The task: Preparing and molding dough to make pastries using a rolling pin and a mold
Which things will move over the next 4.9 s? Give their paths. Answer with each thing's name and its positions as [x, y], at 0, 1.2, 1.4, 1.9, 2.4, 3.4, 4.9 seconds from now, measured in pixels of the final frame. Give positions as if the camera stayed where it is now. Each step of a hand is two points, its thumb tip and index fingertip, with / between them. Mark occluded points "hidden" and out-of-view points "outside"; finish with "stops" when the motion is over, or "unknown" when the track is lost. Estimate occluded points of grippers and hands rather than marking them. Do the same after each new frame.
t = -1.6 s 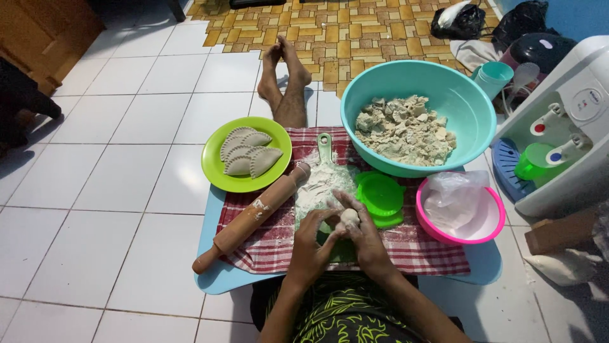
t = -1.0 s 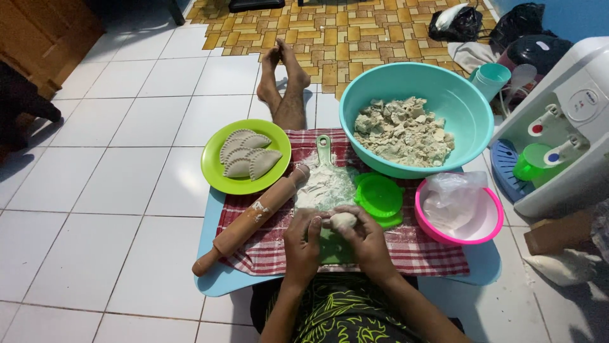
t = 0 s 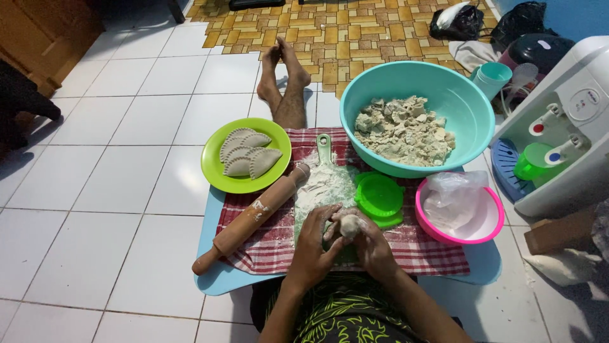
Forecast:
small ball of dough: [349, 226] [334, 226] [341, 221] [332, 226] [336, 221] [347, 216] [345, 220]
left hand: [349, 239]/[341, 205] [331, 231]/[328, 222] [345, 259]/[319, 193] [329, 227]/[331, 218] [328, 224]/[329, 214] [318, 217]/[321, 212] [326, 215]/[322, 219]
right hand: [358, 222]/[335, 216] [340, 234]/[330, 226] [346, 222]/[331, 218] [339, 234]/[328, 223] [345, 227]/[336, 214] [356, 214]/[337, 206] [350, 221]/[338, 212]

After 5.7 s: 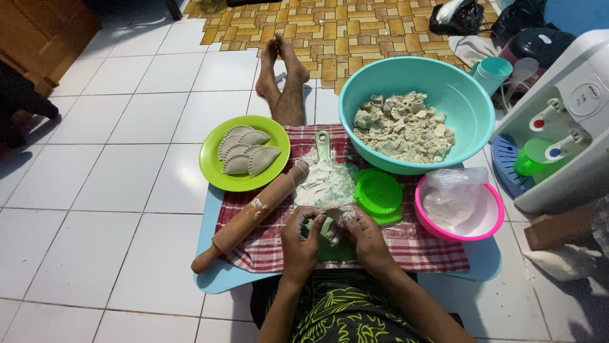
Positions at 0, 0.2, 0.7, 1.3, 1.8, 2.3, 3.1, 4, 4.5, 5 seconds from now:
left hand: [323, 213]/[324, 218] [321, 213]/[321, 217] [322, 212]/[321, 211] [320, 212]/[324, 221] [329, 219]/[322, 204] [345, 230]/[328, 211] [338, 225]/[335, 211] [356, 245]/[337, 198] [347, 244]/[347, 207] [348, 240]/[342, 212]
right hand: [351, 218]/[339, 207] [350, 218]/[338, 206] [352, 217]/[338, 211] [353, 218]/[338, 206] [354, 213]/[335, 206] [350, 215]/[332, 224] [354, 212]/[337, 221] [361, 215]/[342, 210] [344, 222]/[334, 206] [356, 214]/[335, 207]

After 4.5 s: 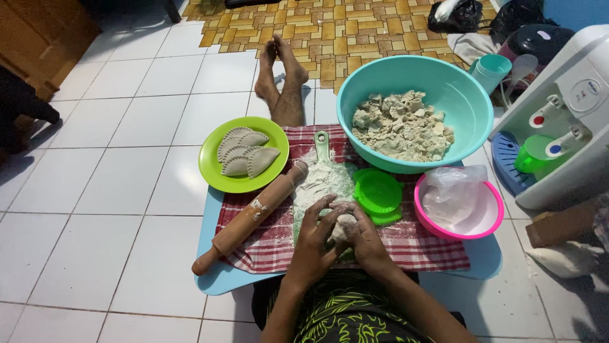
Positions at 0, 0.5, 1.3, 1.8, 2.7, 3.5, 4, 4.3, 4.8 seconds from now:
small ball of dough: [344, 226] [341, 223] [344, 222] [350, 225] [334, 225] [338, 217] [332, 218] [330, 216] [337, 217]
left hand: [346, 244]/[346, 207] [347, 240]/[341, 212] [345, 238]/[333, 201] [358, 257]/[345, 205] [351, 239]/[342, 205] [332, 225]/[339, 199] [338, 227]/[332, 211] [336, 231]/[327, 211] [347, 242]/[332, 204]
right hand: [343, 222]/[333, 206] [355, 215]/[334, 207] [349, 215]/[335, 200] [359, 210]/[348, 221] [351, 240]/[345, 214] [341, 215]/[332, 200] [344, 215]/[334, 201] [337, 228]/[331, 207] [348, 219]/[339, 208]

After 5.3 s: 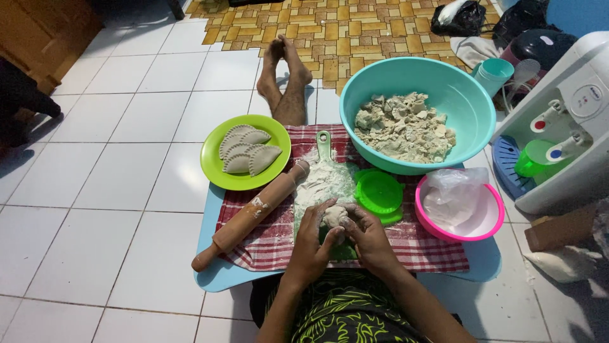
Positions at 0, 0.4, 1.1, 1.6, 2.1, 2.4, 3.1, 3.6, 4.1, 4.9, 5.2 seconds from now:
small ball of dough: [334, 217] [333, 218] [334, 217] [332, 224] [338, 219] [340, 222] [356, 231] [322, 219] [338, 217] [329, 212] [331, 213]
left hand: [341, 229]/[336, 202] [338, 229]/[335, 205] [337, 223]/[337, 206] [331, 223]/[335, 212] [339, 227]/[334, 201] [342, 238]/[331, 198] [335, 236]/[331, 202] [295, 186]/[286, 152] [340, 226]/[329, 180] [315, 202]/[306, 157] [308, 199]/[310, 161]
right hand: [343, 222]/[337, 208] [342, 221]/[333, 212] [349, 213]/[332, 203] [340, 224]/[336, 194] [349, 214]/[340, 195] [344, 216]/[333, 195] [366, 204]/[362, 238] [357, 244]/[326, 214] [366, 220]/[348, 179] [339, 230]/[330, 201] [335, 224]/[336, 211]

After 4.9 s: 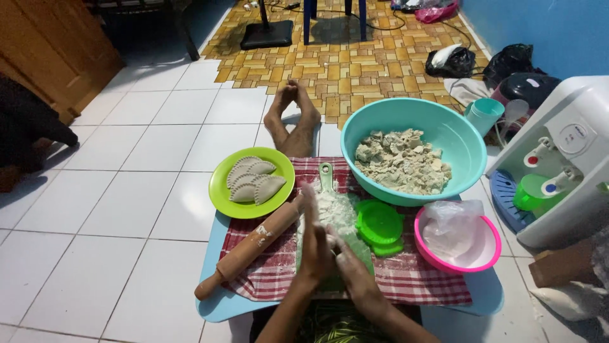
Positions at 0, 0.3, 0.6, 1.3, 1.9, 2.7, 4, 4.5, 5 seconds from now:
small ball of dough: [329, 240] [331, 241] [339, 245] [321, 250] [335, 246] [331, 250] [321, 238] [321, 249] [325, 247]
left hand: [315, 229]/[308, 186] [309, 226]/[312, 190] [350, 264]/[330, 224] [317, 236]/[303, 218] [319, 240]/[323, 230] [332, 256]/[335, 258] [311, 245]/[319, 218] [326, 249]/[331, 245] [337, 258]/[318, 218]
right hand: [338, 258]/[330, 229] [335, 252]/[336, 239] [349, 241]/[344, 229] [324, 276]/[330, 242] [335, 270]/[343, 227] [331, 277]/[331, 236] [331, 265]/[323, 233] [348, 252]/[337, 232] [348, 253]/[339, 234]

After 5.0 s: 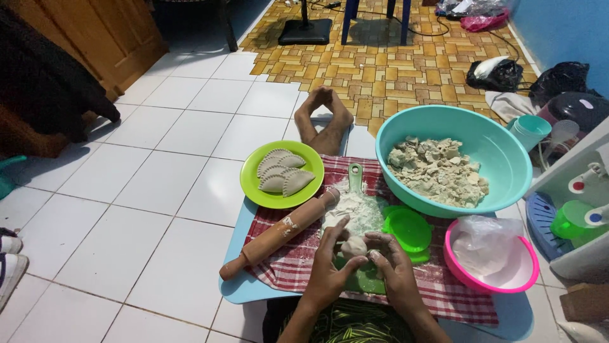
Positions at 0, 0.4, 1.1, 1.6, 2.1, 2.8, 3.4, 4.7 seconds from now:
small ball of dough: [353, 248] [341, 250] [363, 252] [378, 260] [360, 236] [351, 245] [349, 238] [346, 250]
left hand: [365, 261]/[350, 218] [351, 254]/[352, 227] [374, 262]/[360, 223] [341, 253]/[355, 220] [353, 231]/[355, 197] [330, 231]/[332, 179] [319, 211]/[311, 174] [359, 258]/[342, 244]
right hand: [375, 258]/[368, 237] [376, 256]/[370, 238] [387, 244]/[369, 227] [378, 240]/[368, 251] [363, 259]/[364, 227] [388, 280]/[355, 228] [375, 267]/[351, 236] [345, 215]/[347, 210]

